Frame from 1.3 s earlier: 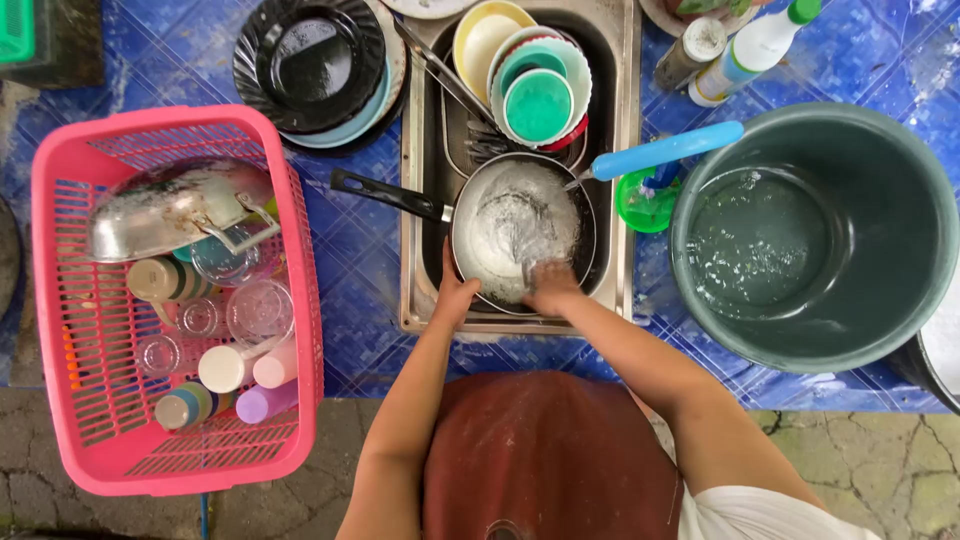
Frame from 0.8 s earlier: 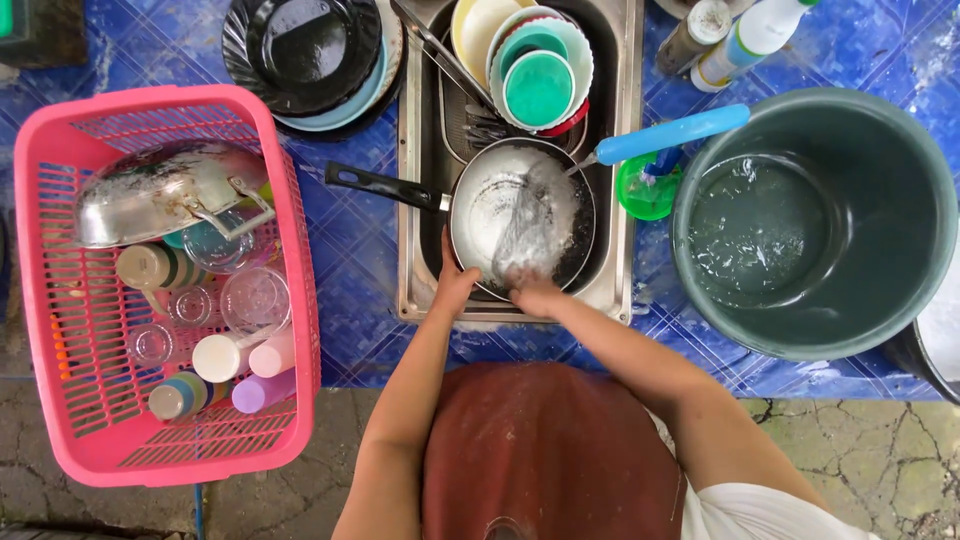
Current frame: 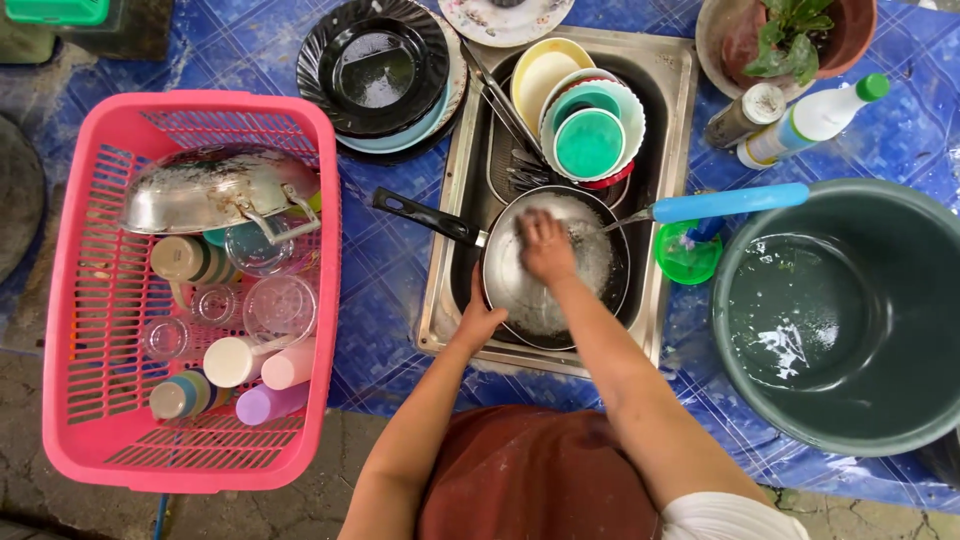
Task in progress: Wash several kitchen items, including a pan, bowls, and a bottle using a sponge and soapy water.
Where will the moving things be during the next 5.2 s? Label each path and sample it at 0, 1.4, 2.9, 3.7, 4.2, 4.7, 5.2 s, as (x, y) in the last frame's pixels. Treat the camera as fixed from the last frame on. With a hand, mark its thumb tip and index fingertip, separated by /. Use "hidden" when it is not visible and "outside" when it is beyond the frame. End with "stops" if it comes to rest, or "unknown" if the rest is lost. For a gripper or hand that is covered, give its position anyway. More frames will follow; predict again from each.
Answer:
brown frying pan with black handle: (555, 267) (550, 260) (553, 259) (538, 271) (571, 283) (585, 247) (590, 248)
left hand: (503, 312)/(479, 260) (494, 278)/(478, 266) (500, 274)/(478, 256) (540, 264)/(515, 219) (589, 247)/(556, 261) (583, 201)/(569, 227) (586, 213)/(569, 232)
right hand: (525, 241)/(513, 211) (522, 323)/(524, 320) (543, 317)/(541, 307) (536, 304)/(544, 318) (615, 231)/(618, 243) (632, 197)/(637, 174) (639, 183)/(634, 170)

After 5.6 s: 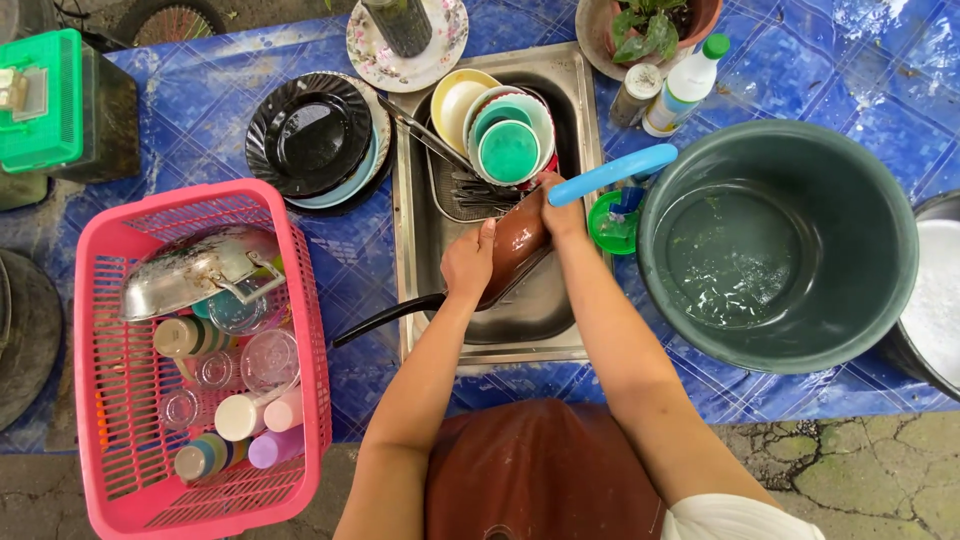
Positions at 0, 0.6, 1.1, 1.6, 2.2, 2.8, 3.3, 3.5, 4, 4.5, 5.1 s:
brown frying pan with black handle: (514, 249) (514, 240) (480, 193) (530, 176) (547, 128) (558, 116) (567, 99) (580, 91) (563, 97) (493, 135) (475, 159)
left hand: (491, 221)/(489, 241) (469, 220)/(468, 245) (392, 225)/(416, 210) (510, 219)/(480, 195) (540, 233)/(550, 204) (528, 240)/(535, 249) (543, 218)/(530, 211) (549, 259)/(542, 267) (554, 237)/(550, 235) (510, 263)/(498, 259) (480, 297)/(465, 290)
right hand: (548, 179)/(542, 171) (557, 170)/(544, 166) (555, 210)/(522, 206) (611, 223)/(589, 212) (635, 173)/(613, 163) (643, 148)/(629, 134) (654, 145)/(634, 124) (669, 133)/(647, 115) (658, 142)/(636, 127) (579, 173)/(558, 171) (561, 180)/(537, 176)

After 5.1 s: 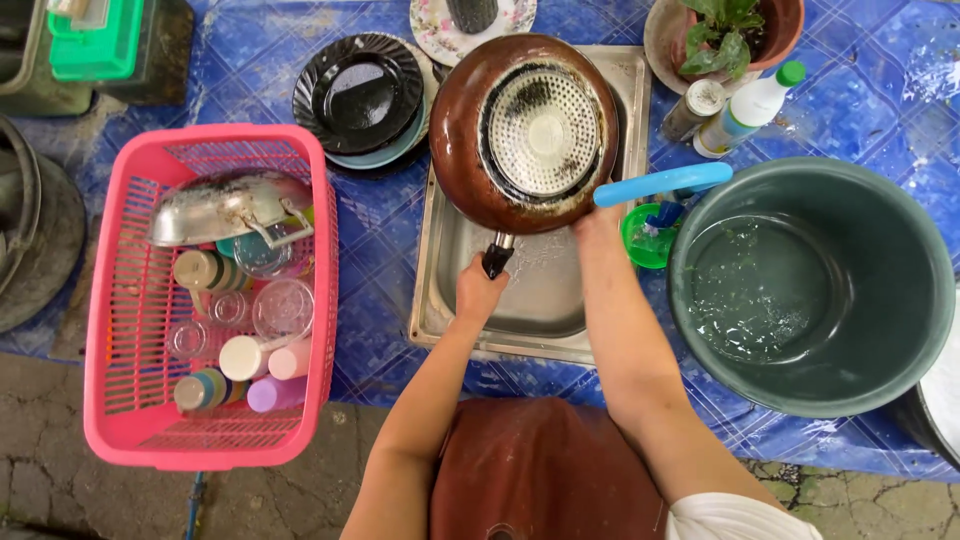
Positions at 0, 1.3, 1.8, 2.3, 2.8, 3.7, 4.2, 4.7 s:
brown frying pan with black handle: (525, 133) (449, 190) (444, 208) (316, 170) (116, 194) (141, 204) (166, 207) (181, 200)
left hand: (504, 271)/(489, 262) (476, 321)/(459, 307) (476, 337)/(459, 328) (384, 317)/(366, 310) (244, 290)/(222, 267) (262, 244)/(237, 224) (281, 245)/(258, 232) (289, 229)/(270, 222)
right hand: (606, 171)/(582, 162) (548, 198)/(513, 185) (536, 224)/(512, 201) (431, 189)/(412, 166) (234, 150)/(244, 164) (210, 143)/(241, 165) (230, 152)/(265, 159) (249, 144)/(282, 146)

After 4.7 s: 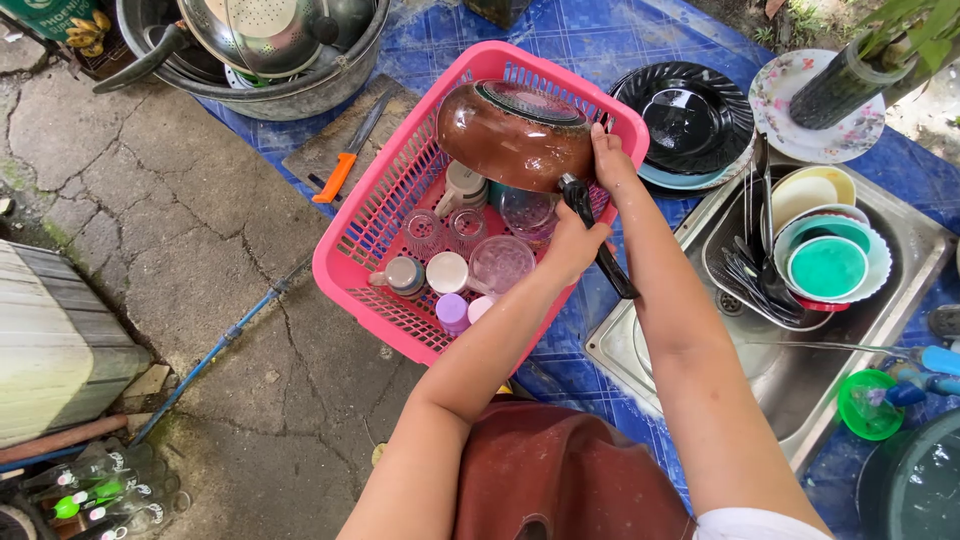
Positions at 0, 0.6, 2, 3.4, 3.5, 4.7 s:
brown frying pan with black handle: (518, 133) (533, 140) (575, 150) stops
round teal sponge: (826, 267) (826, 267) (802, 284) (740, 375) (743, 372) (804, 361)
small pale green cup with white rim: (826, 268) (826, 268) (828, 284) (704, 382) stops
small brown glass jar: hidden hidden hidden (828, 272) (837, 269) (817, 363)
left hand: (606, 227)/(579, 204) (614, 233)/(598, 217) (818, 267)/(814, 265) (812, 283)/(806, 282) (823, 285)/(822, 282) (828, 338)/(829, 345)
right hand: (599, 124)/(601, 137) (622, 198)/(620, 174) (842, 304)/(857, 279) (814, 363)/(798, 354) (826, 358)/(805, 350) (855, 361)/(844, 353)

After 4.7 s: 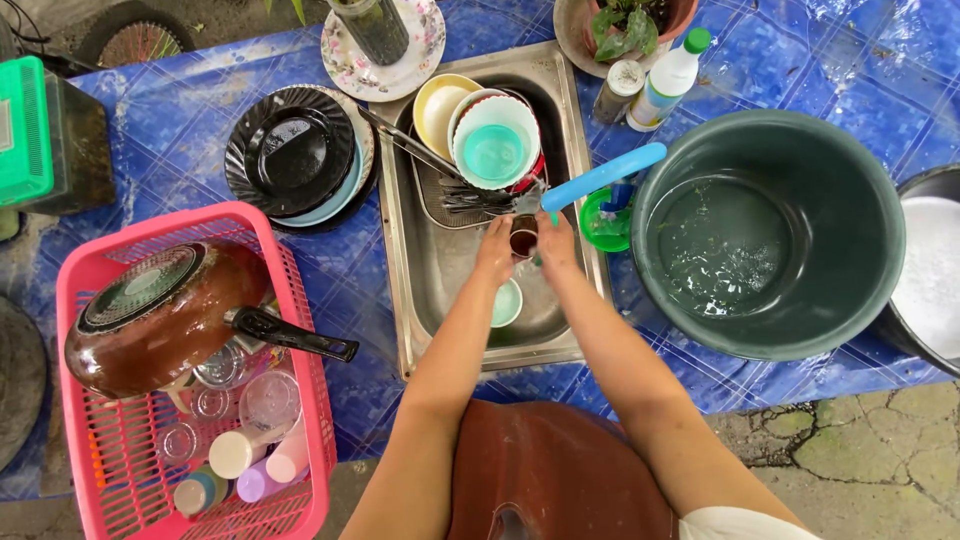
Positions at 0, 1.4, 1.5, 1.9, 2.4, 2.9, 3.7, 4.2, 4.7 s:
round teal sponge: (552, 216) (493, 285) (495, 294) (480, 264) (491, 299) (497, 278) (500, 297) (512, 291) (500, 308)
small brown glass jar: (522, 240) (500, 263) (500, 267) (505, 269) (512, 273) hidden hidden (466, 304) (496, 299)
left hand: (508, 219)/(518, 218) (487, 244)/(505, 245) (492, 246)/(506, 249) (464, 243)/(489, 246) (493, 251)/(518, 256) (472, 255)/(490, 255) (488, 264)/(500, 266) (471, 295)/(471, 300) (483, 293)/(491, 291)
right hand: (538, 216)/(532, 214) (486, 277)/(493, 260) (481, 284)/(491, 272) (474, 268)/(490, 259) (596, 190)/(629, 187) (525, 286)/(531, 264) (500, 257)/(492, 272) (484, 288)/(495, 271) (510, 276)/(499, 277)

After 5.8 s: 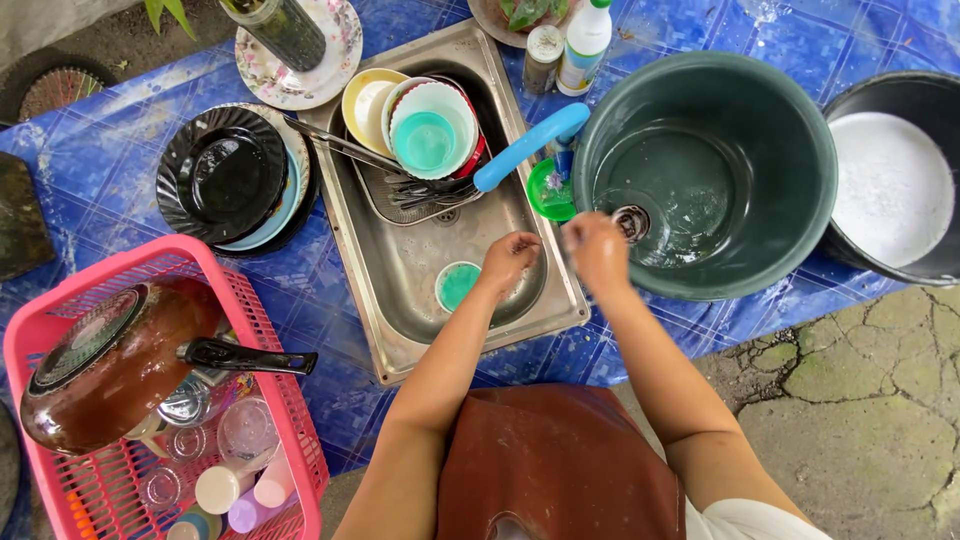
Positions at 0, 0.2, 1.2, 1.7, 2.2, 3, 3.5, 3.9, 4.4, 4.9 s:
round teal sponge: (461, 287) (461, 287) (457, 293) (454, 284) (441, 273) (486, 250) (512, 257) (472, 302) (468, 290) (461, 280)
small teal plastic bowl: (425, 141) (425, 141) (424, 173) (406, 269) (450, 266) (475, 267) (466, 276) (465, 274) (461, 274) (454, 265)
left hand: (537, 249)/(539, 243) (475, 212)/(475, 206) (394, 177)/(403, 178) (391, 259)/(395, 262) (451, 276)/(441, 262) (453, 268)/(463, 255) (471, 276)/(433, 267) (452, 281)/(459, 266) (435, 275)/(466, 267) (424, 269)/(451, 261)
right hand: (571, 231)/(572, 229) (487, 241)/(487, 239) (463, 296)/(461, 291) (470, 305)/(463, 298) (444, 285)/(441, 255) (481, 250)/(469, 237) (502, 248)/(496, 251) (457, 297)/(455, 276) (456, 304)/(444, 295) (441, 320)/(450, 281)

